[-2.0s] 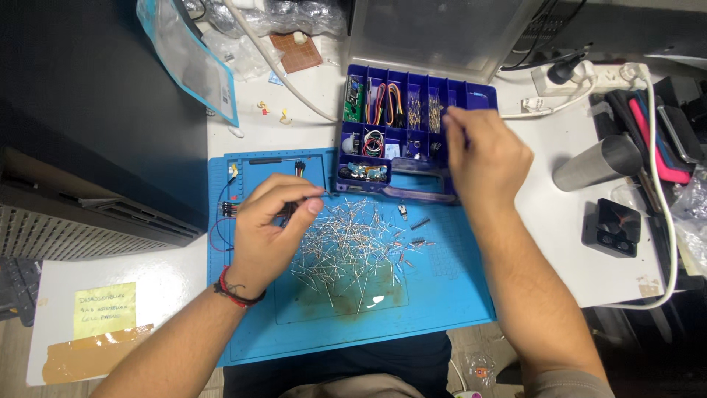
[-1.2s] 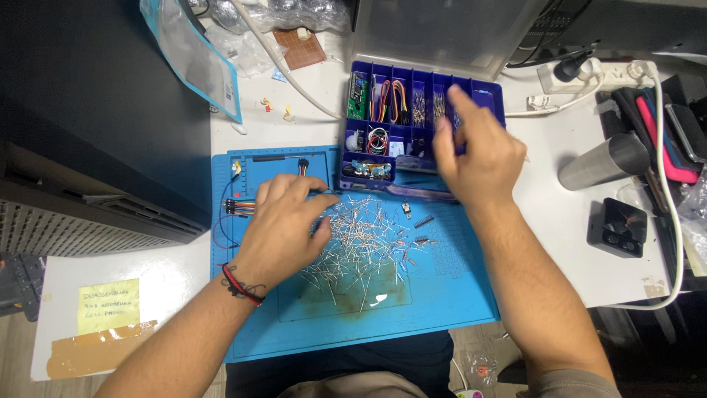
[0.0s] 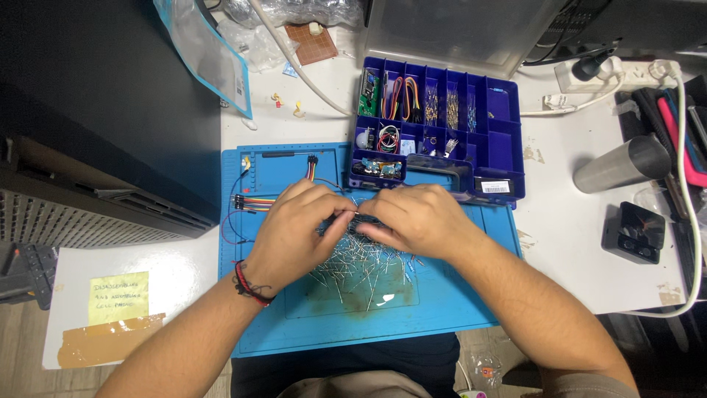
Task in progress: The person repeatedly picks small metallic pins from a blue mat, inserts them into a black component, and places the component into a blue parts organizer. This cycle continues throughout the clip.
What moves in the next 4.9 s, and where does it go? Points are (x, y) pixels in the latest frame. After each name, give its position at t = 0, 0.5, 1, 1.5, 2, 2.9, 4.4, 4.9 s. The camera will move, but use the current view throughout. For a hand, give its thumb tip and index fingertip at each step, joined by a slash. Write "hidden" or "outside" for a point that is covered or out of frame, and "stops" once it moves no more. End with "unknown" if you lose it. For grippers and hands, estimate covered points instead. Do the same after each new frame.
small resistor with wire leads: (357, 212) (359, 214) (369, 216) (366, 222) (365, 223) (362, 222) (458, 103) hidden
left hand: (346, 214)/(354, 211) (351, 215)/(359, 210) (362, 227)/(367, 210) (355, 221)/(363, 221) (361, 224)/(363, 224) (363, 228)/(356, 223) (333, 210)/(352, 204) (339, 241)/(353, 228)
right hand: (359, 222)/(361, 210) (360, 218)/(361, 214) (370, 215)/(372, 216) (369, 220)/(371, 219) (368, 222)/(367, 221) (367, 221)/(366, 222) (458, 113)/(465, 107) (383, 195)/(375, 192)

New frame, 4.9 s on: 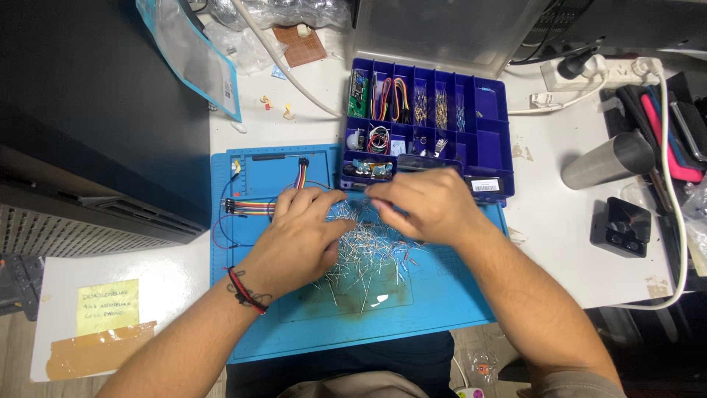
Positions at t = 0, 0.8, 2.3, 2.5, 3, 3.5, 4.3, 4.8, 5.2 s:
left hand: (331, 243)/(345, 230) (343, 249)/(353, 235) (350, 222)/(350, 215) (349, 222)/(353, 220) (348, 224)/(359, 212) (346, 220)/(353, 216) (341, 217)/(353, 212) (334, 214)/(350, 210) (343, 216)/(350, 210)
right hand: (374, 196)/(366, 193) (363, 211)/(361, 212) (358, 227)/(357, 219) (358, 226)/(357, 219) (359, 222)/(359, 219) (356, 222)/(360, 216) (358, 213)/(360, 221) stops

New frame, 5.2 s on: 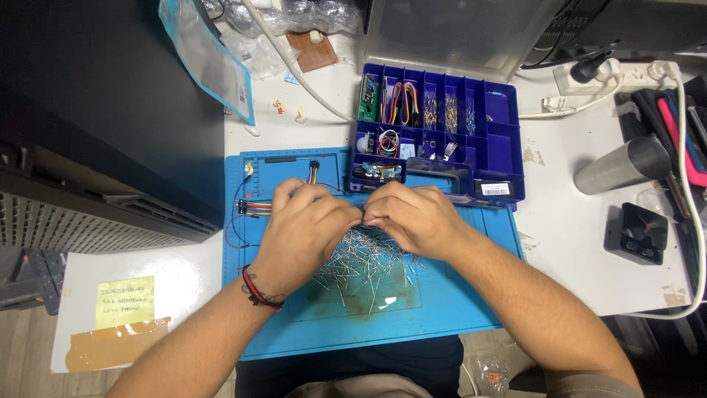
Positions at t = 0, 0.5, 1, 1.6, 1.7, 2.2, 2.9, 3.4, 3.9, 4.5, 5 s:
small resistor with wire leads: (362, 220) (363, 213) (448, 125) hidden hidden hidden hidden hidden hidden hidden hidden
left hand: (352, 219)/(360, 213) (350, 217)/(354, 211) (343, 205)/(344, 203) (331, 206)/(342, 205) (330, 217)/(343, 212) (342, 238)/(343, 235) (349, 223)/(353, 217) (359, 224)/(363, 218) (363, 226)/(363, 218) (356, 226)/(362, 225) (359, 227)/(367, 230)
right hand: (368, 214)/(368, 218) (372, 207)/(373, 210) (452, 124)/(457, 132) (460, 119)/(468, 114) (443, 133)/(446, 133) (392, 185)/(402, 190) (363, 225)/(362, 214) (367, 219)/(366, 219) (369, 216)/(374, 220) (367, 224)/(372, 225) (369, 224)/(372, 227)

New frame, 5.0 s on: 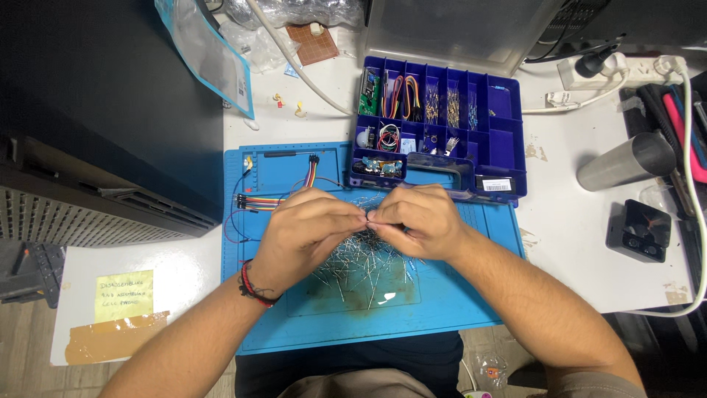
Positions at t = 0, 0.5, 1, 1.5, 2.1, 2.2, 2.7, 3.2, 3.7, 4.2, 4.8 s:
small resistor with wire leads: (367, 220) (368, 222) (365, 219) (366, 223) (445, 110) (462, 103) hidden hidden hidden hidden hidden
left hand: (358, 222)/(365, 225) (360, 223)/(370, 221) (355, 219)/(365, 216) (358, 221)/(366, 221) (345, 204)/(349, 190) (351, 210)/(356, 196) (358, 229)/(360, 200) (359, 235)/(363, 221) (353, 218)/(354, 215) (348, 210)/(355, 208) (349, 213)/(355, 209)
right hand: (368, 219)/(371, 222) (367, 221)/(368, 224) (367, 216)/(371, 219) (369, 221)/(369, 224) (458, 122)/(446, 119) (471, 115)/(467, 106) (452, 111)/(470, 89) (404, 164)/(402, 160) (371, 211)/(369, 195) (364, 212)/(363, 210) (365, 214)/(364, 216)

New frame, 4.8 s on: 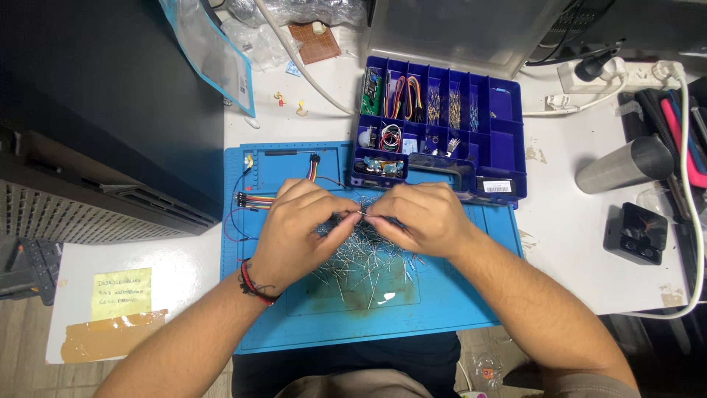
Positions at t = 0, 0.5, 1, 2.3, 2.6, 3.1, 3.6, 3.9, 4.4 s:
left hand: (353, 213)/(359, 209) (361, 223)/(367, 219) (362, 223)/(368, 219) (358, 220)/(363, 216) (356, 215)/(366, 205) (362, 226)/(361, 198) (362, 222)/(365, 215) (363, 225)/(364, 214) (353, 217)/(361, 214)

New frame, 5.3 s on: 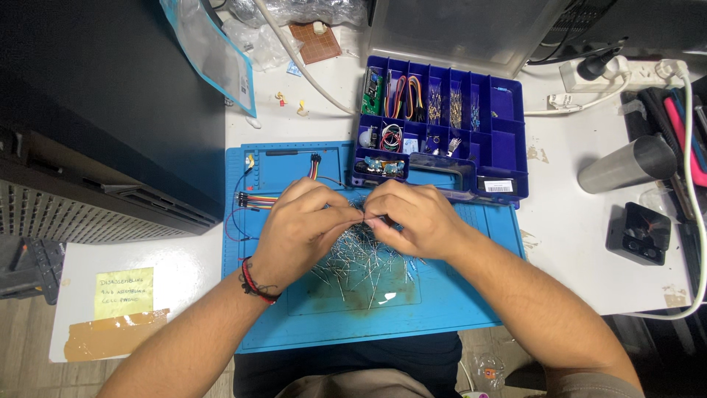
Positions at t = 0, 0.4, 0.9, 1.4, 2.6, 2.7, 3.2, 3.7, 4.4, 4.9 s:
small resistor with wire leads: (363, 219) (367, 216) (368, 220) (367, 214) (472, 104) (470, 103) hidden hidden hidden hidden
small resistor with wire leads: hidden hidden hidden hidden hidden hidden hidden hidden (356, 235) (356, 215)
left hand: (354, 216)/(362, 216) (355, 215)/(361, 215) (356, 221)/(364, 219) (353, 215)/(359, 212) (348, 211)/(347, 199) (346, 212)/(344, 200) (329, 234)/(343, 213) (328, 228)/(339, 220) (336, 219)/(340, 217) (347, 221)/(348, 217)
right hand: (367, 216)/(368, 219) (368, 215)/(370, 215) (366, 216)/(371, 216) (370, 211)/(372, 211) (478, 108)/(480, 105) (474, 110)/(477, 105) (431, 143)/(427, 128) (367, 244)/(363, 227) (361, 237)/(368, 232) (362, 212)/(362, 213)

